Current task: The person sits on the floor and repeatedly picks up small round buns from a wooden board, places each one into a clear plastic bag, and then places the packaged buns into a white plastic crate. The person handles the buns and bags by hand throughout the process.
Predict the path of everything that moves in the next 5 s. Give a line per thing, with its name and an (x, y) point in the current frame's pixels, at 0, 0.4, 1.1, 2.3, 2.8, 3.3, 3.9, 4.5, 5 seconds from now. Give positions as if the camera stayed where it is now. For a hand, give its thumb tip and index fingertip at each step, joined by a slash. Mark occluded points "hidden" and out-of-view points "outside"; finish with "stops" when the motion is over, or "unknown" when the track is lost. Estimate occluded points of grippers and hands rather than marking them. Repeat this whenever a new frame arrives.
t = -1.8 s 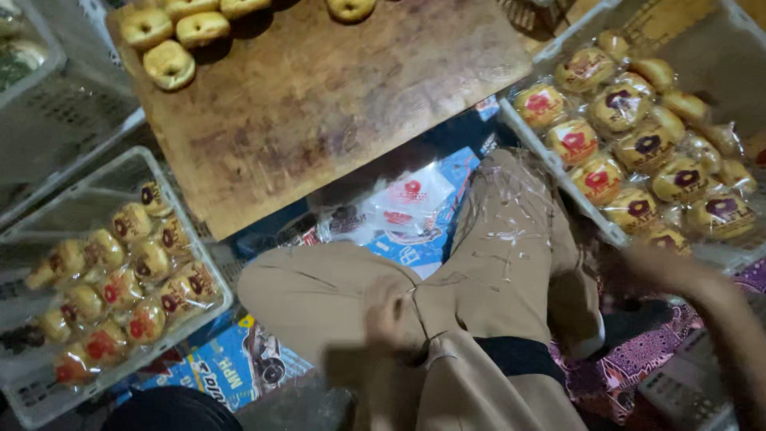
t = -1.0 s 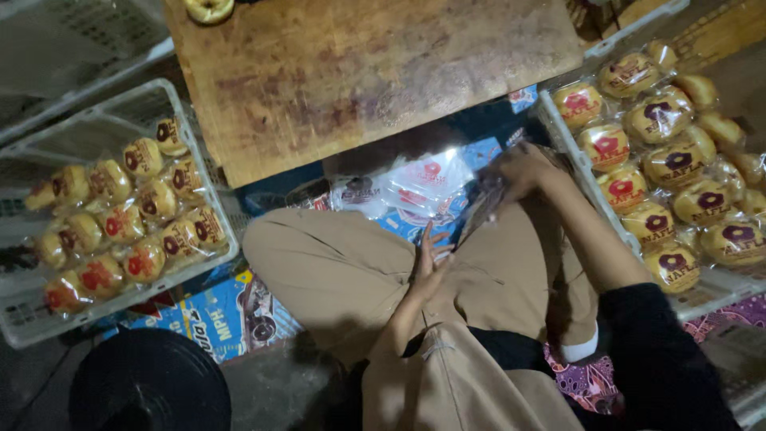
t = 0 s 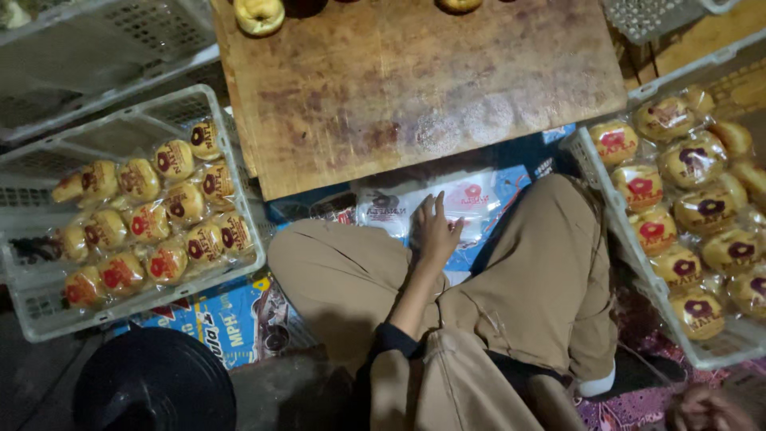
small golden bun: hidden hidden hidden outside outside outside (492, 120) (435, 222) (441, 253)
clear plastic bag with red logo: hidden (460, 202) (470, 194) (467, 196) (471, 222) (359, 161) (385, 135) (428, 217) (436, 247)
left hand: (463, 222)/(440, 193) (412, 201)/(373, 196) (416, 183)/(364, 165) (487, 201)/(474, 188) (460, 190)/(466, 186) (348, 154)/(350, 144) (356, 136)/(391, 117) (426, 219)/(393, 188) (439, 279)/(431, 277)
right hand: (665, 366)/(679, 355) (625, 308)/(619, 281) (483, 187)/(484, 169) (490, 215)/(482, 205) (548, 175)/(565, 130) (492, 21)/outside (486, 136)/(521, 96) (455, 231)/(489, 187) (458, 273)/(450, 261)

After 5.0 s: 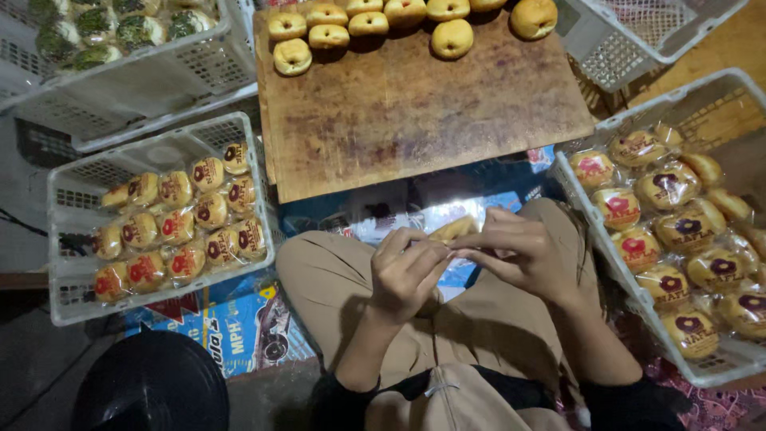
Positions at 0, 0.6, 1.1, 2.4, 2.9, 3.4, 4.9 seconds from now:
small golden bun: (452, 231) (361, 283) (349, 277) hidden hidden hidden hidden
golden bun with red filling: (405, 11) (405, 11) (405, 11) (405, 11) (392, 3) (367, 163) (317, 230)
clear plastic bag with red logo: (448, 232) (361, 287) (350, 277) hidden hidden hidden hidden
clear plastic bag with red logo: hidden hidden (440, 225) (450, 190) (297, 204) (329, 171) (311, 233)
left hand: (450, 254)/(443, 249) (336, 250)/(339, 244) (328, 276)/(318, 285) (421, 193)/(398, 147) (250, 193)/(275, 175) (290, 173)/(319, 143) (340, 243)/(334, 192)
right hand: (468, 254)/(461, 239) (434, 263)/(414, 222) (406, 247)/(415, 255) (419, 218)/(410, 178) (381, 3)/outside (370, 179)/(396, 127) (378, 251)/(376, 199)

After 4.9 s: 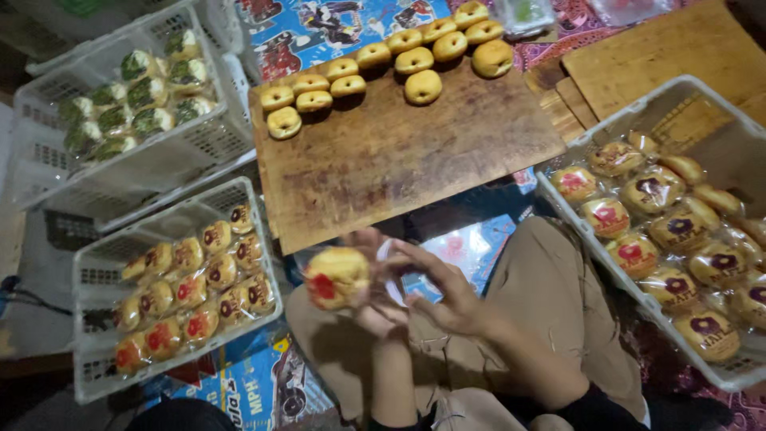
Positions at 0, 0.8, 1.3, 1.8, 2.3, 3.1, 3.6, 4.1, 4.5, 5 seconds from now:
small golden bun: hidden (320, 260) (320, 260) (320, 260) (320, 260) (320, 260) (331, 268) (343, 275) (352, 282) (473, 285)
golden bun with red filling: (337, 278) (425, 277) (390, 289) (353, 310) (335, 360) (310, 319) (392, 297) (681, 147) (624, 141) (632, 139)
clear plastic bag with red logo: hidden (320, 260) (320, 260) (320, 260) (320, 260) (320, 260) (332, 267) (343, 274) (353, 280) (473, 285)
clear plastic bag with red logo: (332, 281) (414, 279) (385, 292) (356, 318) (344, 369) (317, 322) (396, 303) (677, 149) (623, 142) (632, 139)
left hand: (362, 288)/(350, 238) (408, 309)/(404, 299) (374, 318)/(375, 307) (329, 290)/(331, 293) (319, 365)/(313, 362) (305, 355)/(305, 357) (385, 320)/(376, 315) (333, 262)/(320, 253) (360, 286)/(348, 270) (451, 281)/(475, 285)
right hand: (402, 292)/(394, 239) (447, 287)/(431, 271) (412, 326)/(395, 314) (366, 282)/(369, 282) (339, 343)/(340, 336) (349, 316)/(349, 324) (396, 333)/(390, 295) (678, 140)/(711, 133) (624, 147)/(649, 136) (481, 307)/(473, 250)

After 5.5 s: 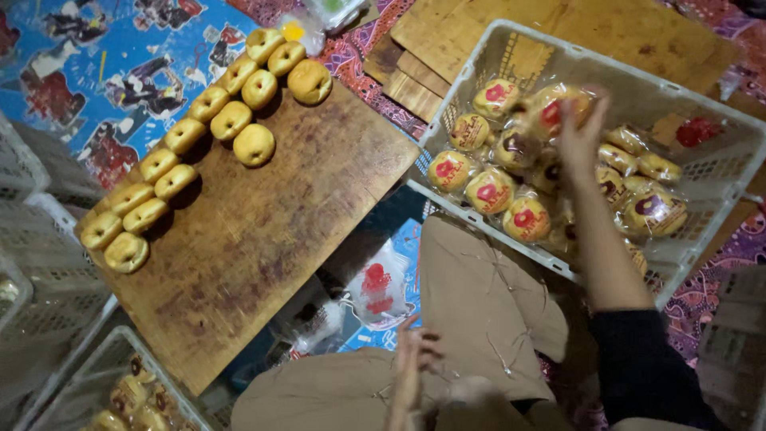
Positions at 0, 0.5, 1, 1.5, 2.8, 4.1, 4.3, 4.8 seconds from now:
small golden bun: (557, 110) (537, 120) stops
round golden bun: (254, 145) (254, 145) (254, 145) (254, 145) (229, 361) outside outside (281, 412)
clear plastic bag with red logo: (554, 111) (538, 119) stops
clear plastic bag with brown logo: hidden (317, 320) (314, 327) (301, 329) (222, 358) outside outside (285, 407)
left hand: (411, 335)/(414, 319) (331, 365)/(316, 361) (347, 320)/(339, 325) (301, 329)/(281, 327) (203, 388)/(208, 345) outside outside (255, 426)/outside
right hand: (565, 105)/(595, 95) (463, 181)/(476, 169) (283, 314)/(266, 286) (291, 314)/(280, 300) (270, 364)/(249, 306) (313, 412)/(300, 413) (360, 308)/(340, 301) (306, 371)/(311, 370)

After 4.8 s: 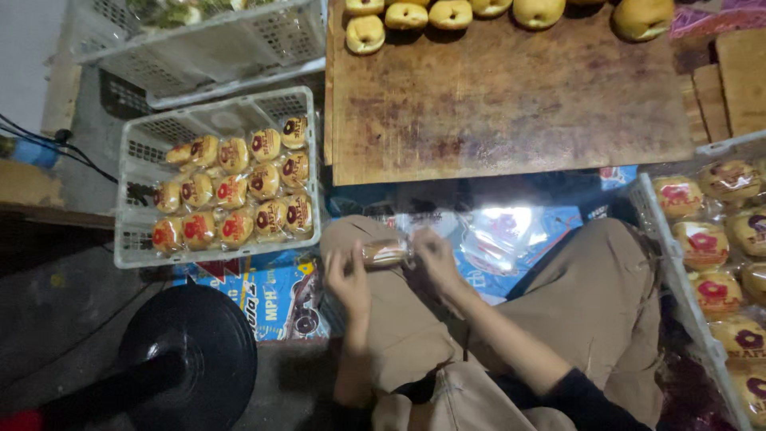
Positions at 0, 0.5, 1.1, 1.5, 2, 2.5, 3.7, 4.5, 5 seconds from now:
round golden bun: (383, 253) (380, 204) hidden hidden hidden hidden (365, 202) (365, 202) hidden
round golden bun: (539, 10) (539, 10) (539, 10) (539, 10) (516, 6) (452, 197) (476, 304) (379, 265) (369, 210)
clear plastic bag with brown logo: (383, 253) (380, 205) hidden hidden hidden hidden (365, 202) (365, 202) hidden
clear plastic bag with brown logo: hidden (417, 221) (424, 217) (463, 201) (363, 192) (414, 185) (467, 299) (379, 267) (369, 210)
left hand: (357, 245)/(351, 256) (366, 200)/(360, 203) (423, 210)/(414, 214) (474, 199)/(449, 162) (327, 189)/(357, 169) (381, 186)/(405, 161) (449, 269)/(443, 257) (359, 287)/(359, 289) (353, 207)/(348, 213)
right hand: (411, 242)/(413, 245) (416, 184)/(417, 161) (431, 233)/(427, 226) (468, 252)/(466, 215) (495, 40)/(514, 7) (458, 234)/(499, 180) (458, 291)/(459, 277) (406, 269)/(408, 282) (409, 191)/(423, 175)

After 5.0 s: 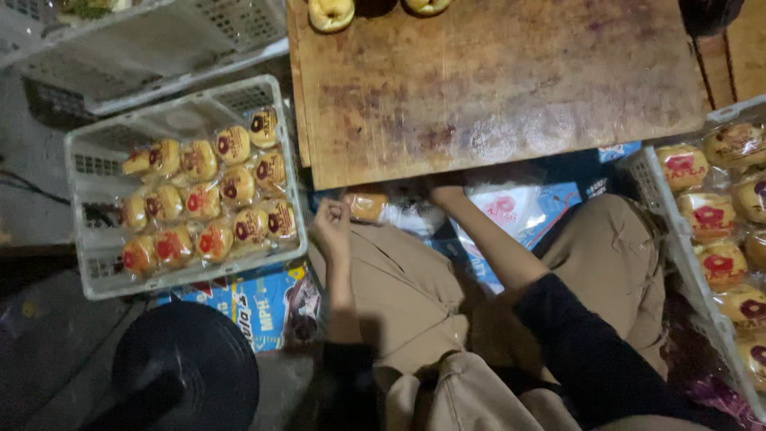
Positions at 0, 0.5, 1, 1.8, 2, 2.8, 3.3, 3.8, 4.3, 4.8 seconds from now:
creased golden bun: (426, 4) (426, 4) (426, 4) (450, 187) (452, 235) (487, 249) (504, 231) (521, 249) (511, 231) (530, 268)
clear plastic bag with brown logo: (413, 210) (410, 204) (414, 206) (362, 194) (392, 213) (416, 225) (418, 217) (427, 232) (437, 222) (454, 231)
left hand: (348, 204)/(342, 210) (407, 193)/(392, 186) (384, 204)/(385, 172) (320, 199)/(346, 167) (358, 213)/(378, 179) (372, 245)/(403, 202) (385, 233)/(398, 196) (401, 248)/(416, 202) (422, 244)/(427, 205) (416, 237)/(444, 206)
right hand: (405, 179)/(418, 159) (425, 215)/(418, 203) (446, 270)/(418, 220) (448, 215)/(476, 152) (455, 263)/(493, 183) (482, 277)/(519, 198) (497, 260)/(533, 192) (520, 277)/(570, 187) (510, 262)/(490, 245) (532, 295)/(545, 223)

